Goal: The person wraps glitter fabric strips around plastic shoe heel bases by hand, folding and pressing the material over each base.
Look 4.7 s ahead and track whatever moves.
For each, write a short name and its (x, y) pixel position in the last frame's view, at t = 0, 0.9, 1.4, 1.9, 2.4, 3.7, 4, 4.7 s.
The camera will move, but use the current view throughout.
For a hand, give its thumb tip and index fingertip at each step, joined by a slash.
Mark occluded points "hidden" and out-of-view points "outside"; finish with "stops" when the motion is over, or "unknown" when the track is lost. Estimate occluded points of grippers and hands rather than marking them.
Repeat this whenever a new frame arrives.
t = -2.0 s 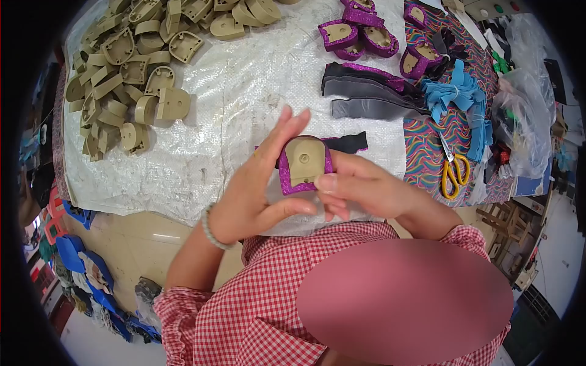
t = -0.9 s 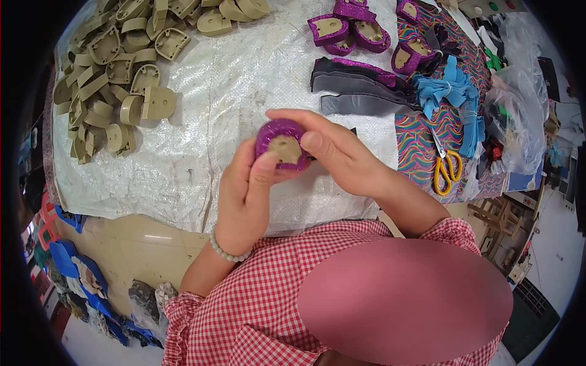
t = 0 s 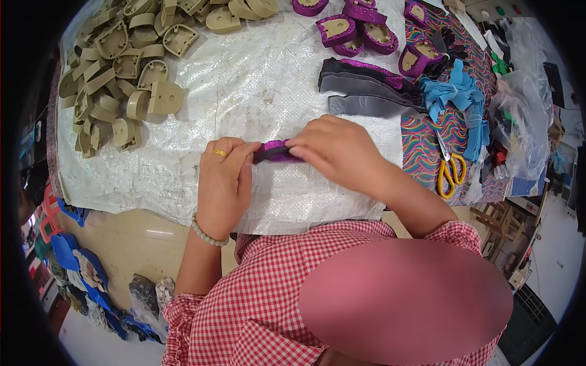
tan plastic heel base: (165, 98) (165, 98) (165, 98) (165, 98) (165, 98) (269, 142) (261, 144) (264, 145)
purple glitter strip with black backing: (286, 151) (302, 147) (301, 150) (401, 104) (345, 181) (332, 155) (323, 156) (322, 150)
left hand: (245, 160)/(254, 147) (248, 173)/(254, 159) (297, 185)/(307, 169) (297, 194)/(294, 171) (312, 190)/(325, 169) (275, 178)/(253, 120) (271, 182)/(242, 117) (273, 182)/(245, 118)
right hand: (298, 156)/(301, 148) (312, 146)/(305, 136) (307, 154)/(316, 146) (429, 89)/(423, 86) (299, 216)/(285, 184) (306, 165)/(305, 150) (295, 167)/(298, 153) (291, 160)/(299, 145)

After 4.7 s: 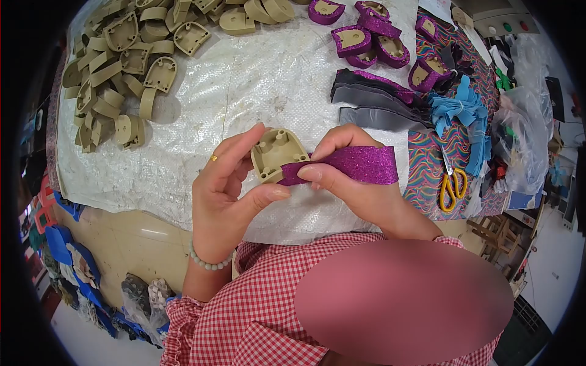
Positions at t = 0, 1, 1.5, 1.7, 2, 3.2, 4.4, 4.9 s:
tan plastic heel base: (278, 155) (275, 151) (288, 175) (293, 169) (295, 171) (301, 161) (309, 160) (308, 163)
purple glitter strip with black backing: (342, 165) (353, 160) (345, 143) (352, 153) (351, 143) (325, 167) (309, 160) (299, 164)
left hand: (287, 194)/(261, 126) (284, 183)/(256, 120) (294, 214)/(277, 131) (312, 198)/(271, 122) (301, 211)/(284, 135) (325, 189)/(295, 125) (310, 195)/(303, 135) (308, 203)/(301, 149)
right hand: (306, 172)/(314, 157) (335, 183)/(333, 168) (330, 164)/(321, 145) (325, 166)/(325, 151) (335, 158)/(331, 147) (337, 158)/(334, 145) (329, 180)/(328, 164) (324, 188)/(317, 138)

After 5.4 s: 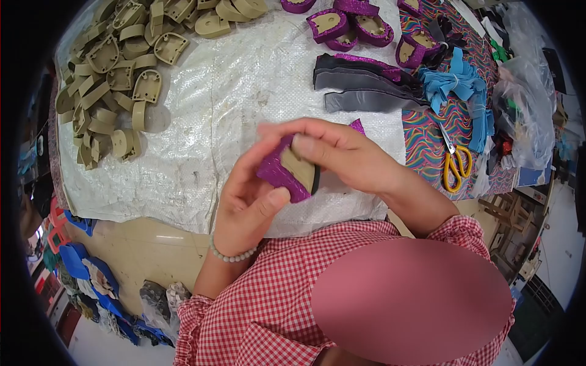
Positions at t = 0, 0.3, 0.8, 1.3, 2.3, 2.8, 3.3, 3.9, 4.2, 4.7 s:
tan plastic heel base: (292, 167) (282, 160) (288, 184) (291, 187) (291, 174) (299, 175) (279, 170) (281, 164) (294, 164) (278, 170)
purple glitter strip with black backing: (277, 172) (278, 164) (279, 182) (278, 178) (272, 156) (281, 173) (273, 147) (273, 143) (285, 160) (274, 155)
left hand: (283, 189)/(265, 129) (255, 180)/(261, 130) (276, 212)/(290, 151) (270, 193)/(285, 148) (255, 148)/(298, 139) (245, 154)/(314, 167) (229, 142)/(303, 168) (232, 141)/(304, 159) (271, 171)/(303, 151) (301, 206)/(248, 131)
right hand: (293, 163)/(274, 122) (303, 174)/(292, 152) (314, 175)/(302, 162) (310, 171)/(305, 155) (295, 212)/(278, 151) (298, 180)/(272, 139) (298, 158)/(270, 135) (287, 187)/(266, 137) (289, 181)/(272, 127) (304, 160)/(275, 151)

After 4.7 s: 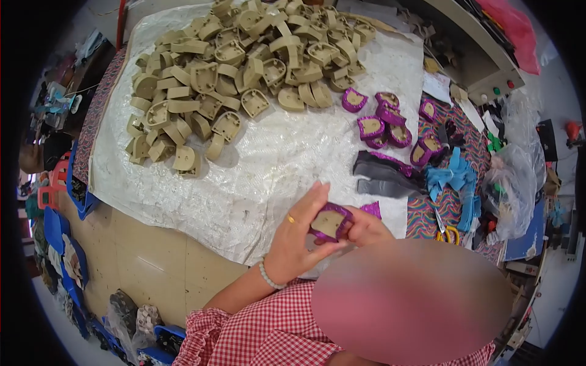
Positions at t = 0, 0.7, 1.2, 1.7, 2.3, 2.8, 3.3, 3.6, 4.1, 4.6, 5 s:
tan plastic heel base: (330, 222) (332, 234) (330, 232) (327, 237) (366, 143) (376, 110) stops
tan plastic heel base: (215, 147) (215, 147) (215, 147) (215, 147) (215, 147) (215, 147) (215, 147) (236, 156) (341, 233) (327, 226) (323, 220)
purple glitter strip with black backing: (337, 210) (321, 232) (323, 244) (333, 227) (367, 144) (375, 120) stops
purple glitter strip with black backing: (369, 210) (369, 210) (369, 210) (369, 210) (369, 210) (369, 210) (371, 229) (449, 225) (373, 221) (391, 237) (370, 234)
left hand: (342, 247)/(328, 193) (323, 240)/(329, 199) (337, 251)/(338, 209) (332, 240)/(337, 230) (312, 216)/(313, 201) (305, 233)/(301, 220) (293, 219)/(290, 204) (239, 170)/(240, 151) (331, 238)/(335, 212) (317, 235)/(323, 205) (321, 238)/(318, 203)
right hand: (350, 218)/(327, 210) (342, 256)/(324, 244) (349, 231)/(344, 249) (361, 225)/(337, 208) (376, 163)/(374, 146) (334, 251)/(331, 244) (352, 246)/(350, 232) (449, 242)/(443, 230) (352, 223)/(350, 209) (363, 244)/(362, 229) (344, 239)/(347, 229)

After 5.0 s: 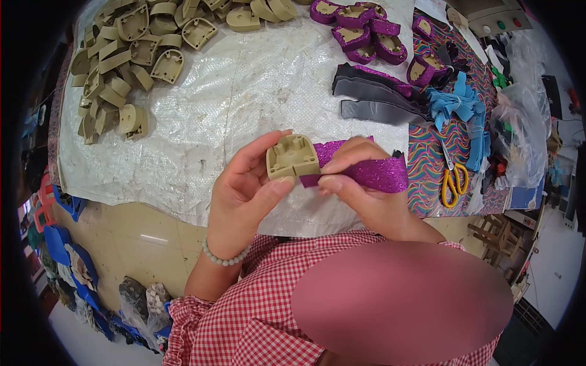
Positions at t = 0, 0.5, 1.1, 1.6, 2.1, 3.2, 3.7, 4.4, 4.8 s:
tan plastic heel base: (292, 156) (292, 155) (291, 157) (297, 167) (296, 164) (310, 155) (305, 164) (312, 171) (310, 162)
purple glitter strip with black backing: (363, 173) (354, 165) (352, 161) (344, 143) (348, 154) (340, 163) (327, 165) (325, 164) (313, 165)
left hand: (289, 184)/(280, 133) (292, 184)/(278, 132) (301, 185)/(280, 133) (304, 198)/(290, 137) (313, 196)/(276, 129) (327, 189)/(295, 124) (328, 187)/(304, 128) (309, 195)/(315, 134) (319, 201)/(312, 144)
right hand: (324, 182)/(326, 167) (317, 175)/(325, 160) (323, 176)/(324, 162) (331, 154)/(324, 148) (338, 164)/(336, 152) (331, 168)/(332, 155) (341, 152)/(333, 143) (338, 178)/(336, 169) (334, 187)/(335, 171)

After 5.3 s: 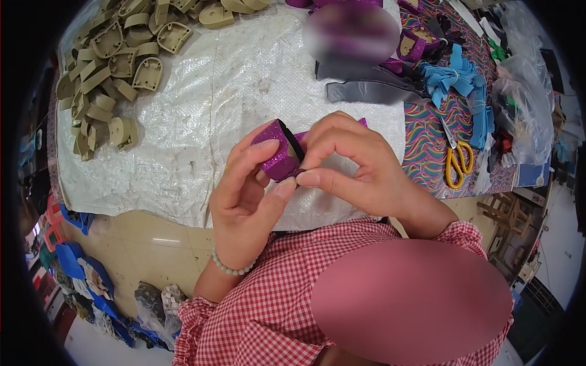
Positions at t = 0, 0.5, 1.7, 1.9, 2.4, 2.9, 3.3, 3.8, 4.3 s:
tan plastic heel base: (278, 151) (305, 174) (289, 166) (286, 161) (291, 171) (298, 175) (286, 172) (282, 169) (282, 167)
purple glitter strip with black backing: (275, 153) (290, 176) (274, 176) (270, 172) (279, 153) (283, 181) (278, 149) (279, 145) (279, 144)
left hand: (288, 188)/(273, 140) (296, 208)/(285, 145) (243, 145)/(288, 130) (243, 143)/(290, 132) (266, 146)/(295, 130) (248, 155)/(318, 166) (234, 144)/(309, 165) (234, 136)/(308, 171) (230, 140)/(307, 160)
right hand: (309, 181)/(308, 152) (301, 170)/(273, 138) (294, 204)/(278, 128) (290, 205)/(273, 127) (293, 211)/(277, 124) (292, 189)/(270, 143) (312, 132)/(267, 145) (303, 159)/(275, 142) (296, 186)/(266, 133)

